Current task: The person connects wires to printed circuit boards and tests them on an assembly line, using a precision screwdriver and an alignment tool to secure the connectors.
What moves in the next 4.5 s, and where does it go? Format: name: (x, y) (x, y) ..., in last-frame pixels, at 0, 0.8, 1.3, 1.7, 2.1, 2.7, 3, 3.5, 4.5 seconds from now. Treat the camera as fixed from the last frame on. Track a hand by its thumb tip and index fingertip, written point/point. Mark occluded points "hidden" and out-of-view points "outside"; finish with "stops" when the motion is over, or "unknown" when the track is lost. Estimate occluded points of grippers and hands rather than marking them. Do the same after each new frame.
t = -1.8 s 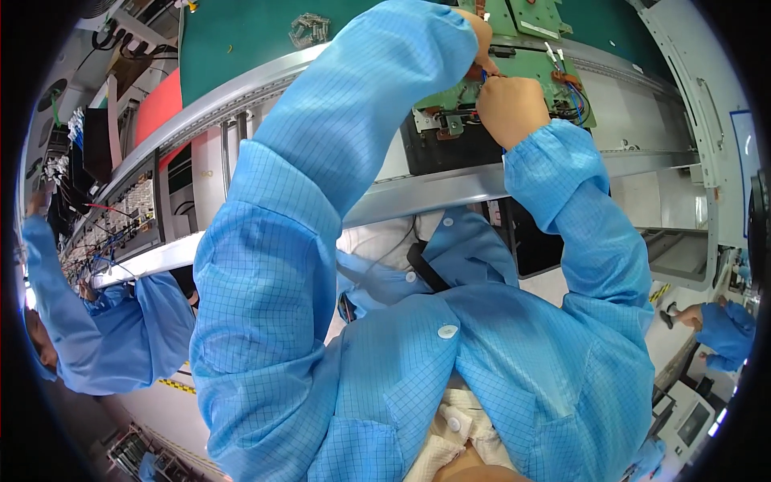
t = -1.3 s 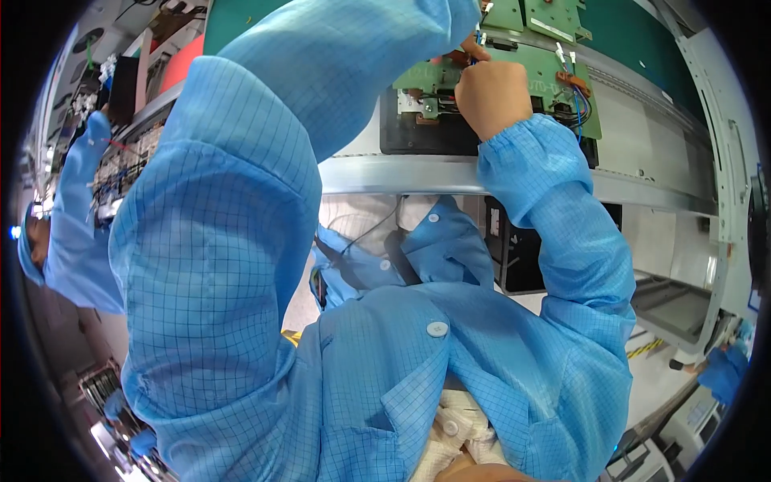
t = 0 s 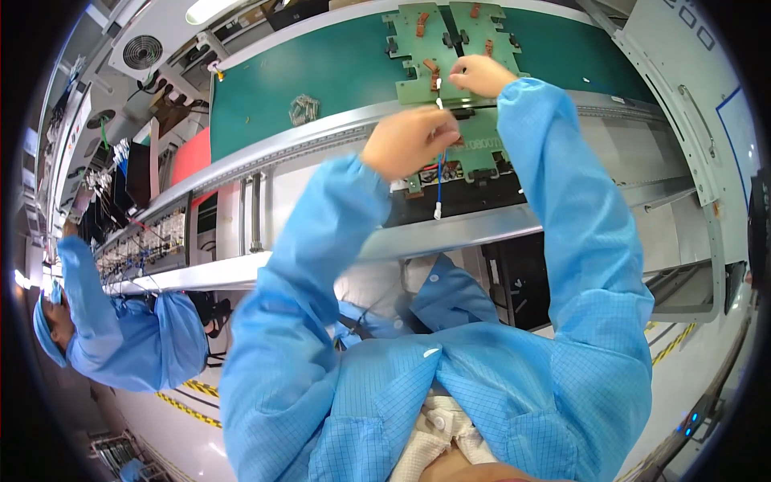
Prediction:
wire bundle with white connectors: (441, 127) (455, 144) (430, 144) (431, 145) (429, 144) (430, 148) (435, 147) (432, 151) (398, 152)
left hand: (456, 137)/(449, 132) (407, 191)/(410, 179) (349, 143)/(358, 137) (327, 149)/(336, 146) (331, 152)/(340, 148) (331, 156)/(340, 152) (335, 158)/(343, 156) (346, 147)/(359, 139) (348, 209)/(373, 168)
right hand: (451, 75)/(454, 74) (437, 95)/(445, 98) (449, 184)/(453, 210) (462, 164)/(450, 194) (463, 164)/(467, 195) (473, 200)/(470, 194) (463, 195)/(459, 193) (475, 185)/(478, 178) (411, 249)/(397, 228)

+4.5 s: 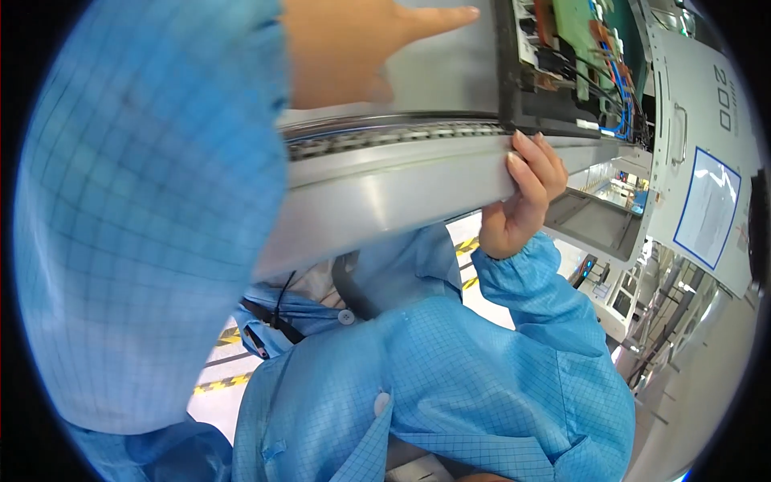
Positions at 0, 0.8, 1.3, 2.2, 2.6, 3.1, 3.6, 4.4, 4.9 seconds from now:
black carrier tray with green cover plate: (576, 66) (576, 66) (576, 66) (576, 66) (576, 66) (576, 66) (576, 66) (572, 74) (604, 94)
left hand: (376, 78)/(441, 8) (342, 80)/(385, 40) (351, 78)/(385, 40) (338, 71)/(366, 37) (369, 102)/(387, 60) (361, 95)/(380, 51) (371, 96)/(386, 51) (521, 50)/(558, 38) (565, 77)/(586, 72)
right hand: (488, 189)/(500, 157) (397, 244)/(408, 109) (394, 228)/(406, 90) (386, 151)/(409, 80) (415, 170)/(440, 98) (401, 171)/(422, 97) (410, 162)/(430, 96) (538, 240)/(535, 210) (630, 177)/(609, 160)

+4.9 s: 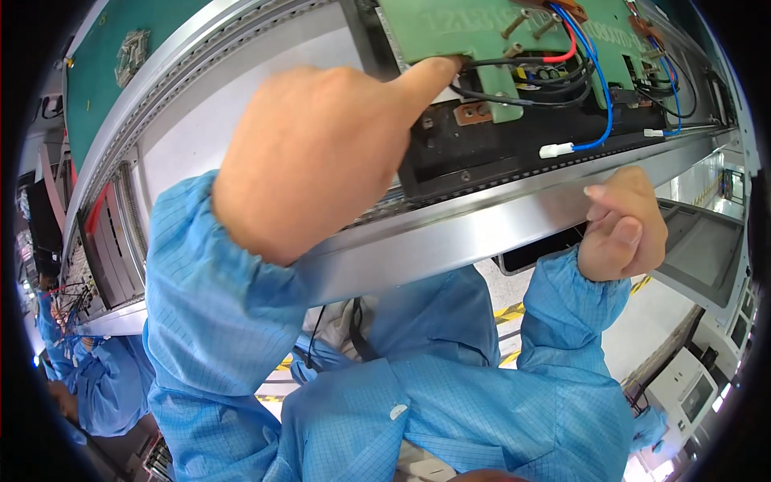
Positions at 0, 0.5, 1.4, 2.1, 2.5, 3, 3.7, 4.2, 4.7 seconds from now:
black carrier tray with green cover plate: (548, 66) (577, 66) (546, 56) (538, 46) (523, 37) (551, 53) (661, 64) (686, 133) (686, 133)
left hand: (383, 107)/(438, 63) (373, 97)/(411, 53) (381, 103)/(421, 57) (471, 137)/(484, 96) (495, 145)/(478, 142) (528, 113)/(474, 85) (500, 141)/(441, 76) (456, 140)/(454, 80) (255, 92)/(249, 103)
right hand: (623, 219)/(589, 189) (612, 222)/(587, 185) (599, 237)/(570, 194) (602, 199)/(571, 174) unknown

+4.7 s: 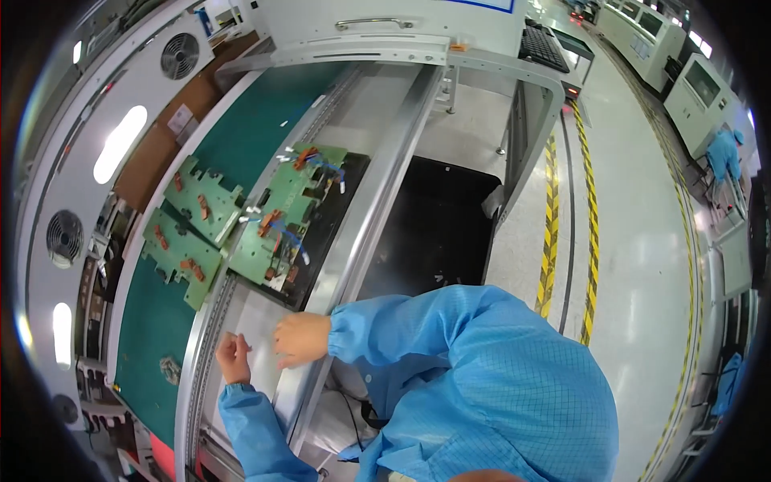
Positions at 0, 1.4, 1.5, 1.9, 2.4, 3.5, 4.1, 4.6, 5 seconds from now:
black carrier tray with wired circuit boards: hidden outside outside outside outside (223, 443) (234, 402) (239, 389) (238, 395)
left hand: (241, 336)/(243, 343) outside outside outside outside outside outside (297, 470)/(301, 468) outside
right hand: (285, 366)/(287, 355) (242, 370)/(249, 370) (239, 422)/(242, 423) (212, 479)/(224, 478) (213, 475)/(224, 476) (239, 375)/(253, 377) (267, 316)/(284, 318) (275, 295)/(286, 289) (254, 278)/(276, 279)

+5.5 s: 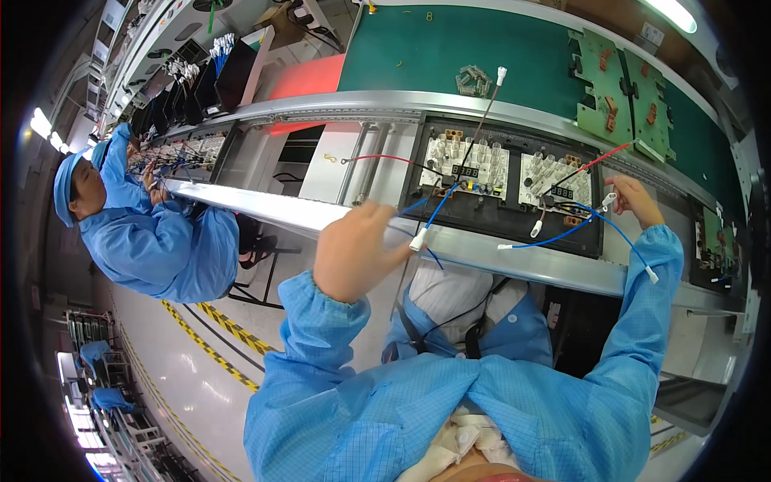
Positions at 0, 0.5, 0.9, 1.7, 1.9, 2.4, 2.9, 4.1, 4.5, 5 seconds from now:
black carrier tray with wired circuit boards: (506, 183) (503, 175) (510, 174) (517, 171) (522, 197) stops
green cover plate with orange latches: (602, 87) (602, 87) (602, 87) (602, 87) (602, 87) (602, 87) (602, 87) (598, 97) (570, 51) (519, 15)
blue wire with ring terminal: (413, 206) (430, 202) (422, 205) (410, 212) (414, 213) (434, 236) stops
left hand: (415, 236)/(390, 213) (412, 232)/(417, 212) (390, 216)/(387, 222) (386, 221)/(388, 225) (399, 225)/(409, 226) (395, 136)/(402, 131) (438, 137)/(423, 148) (398, 112)/(403, 121) (409, 2)/(421, 1) (411, 15)/(413, 3)
right hand: (616, 175)/(606, 185) (605, 177)/(600, 189) (604, 177)/(601, 192) (593, 178)/(587, 186) (606, 175)/(598, 184) (640, 178)/(629, 175) (631, 169)/(625, 170) (676, 130)/(671, 119) (710, 67)/(692, 51) (633, 2)/(624, 5)

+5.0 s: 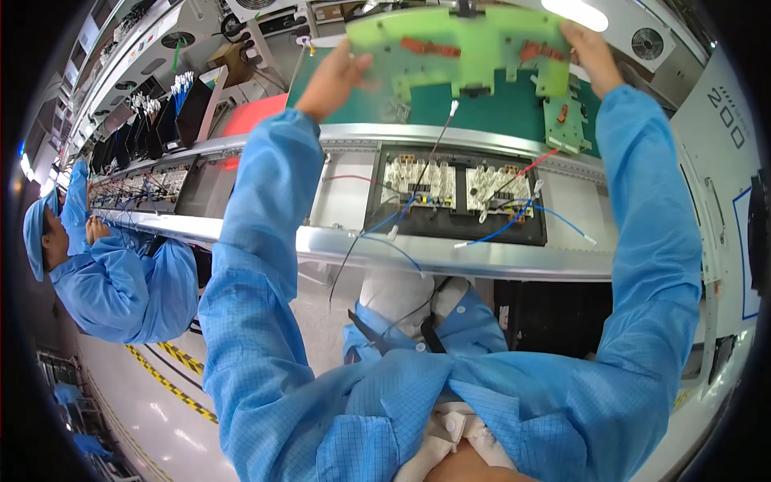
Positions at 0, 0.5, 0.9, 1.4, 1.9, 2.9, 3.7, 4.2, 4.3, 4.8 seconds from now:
green cover plate with orange latches: (464, 51) (459, 148) (481, 190) (469, 214) (390, 206) (445, 232) stops
left hand: (370, 54)/(371, 43) (365, 131)/(375, 114) (383, 166)/(393, 142) (358, 194)/(364, 143) (295, 191)/(313, 145) (335, 209)/(348, 159) (351, 206)/(356, 159) (337, 213)/(346, 167) (337, 212)/(345, 167) (345, 210)/(352, 167)
right hand: (567, 28)/(558, 31) (564, 121)/(555, 131) (586, 160)/(573, 164) (608, 177)/(589, 175) (569, 164)/(551, 165) (580, 185)/(573, 194) (579, 180)/(576, 193) (567, 180)/(562, 180) stops

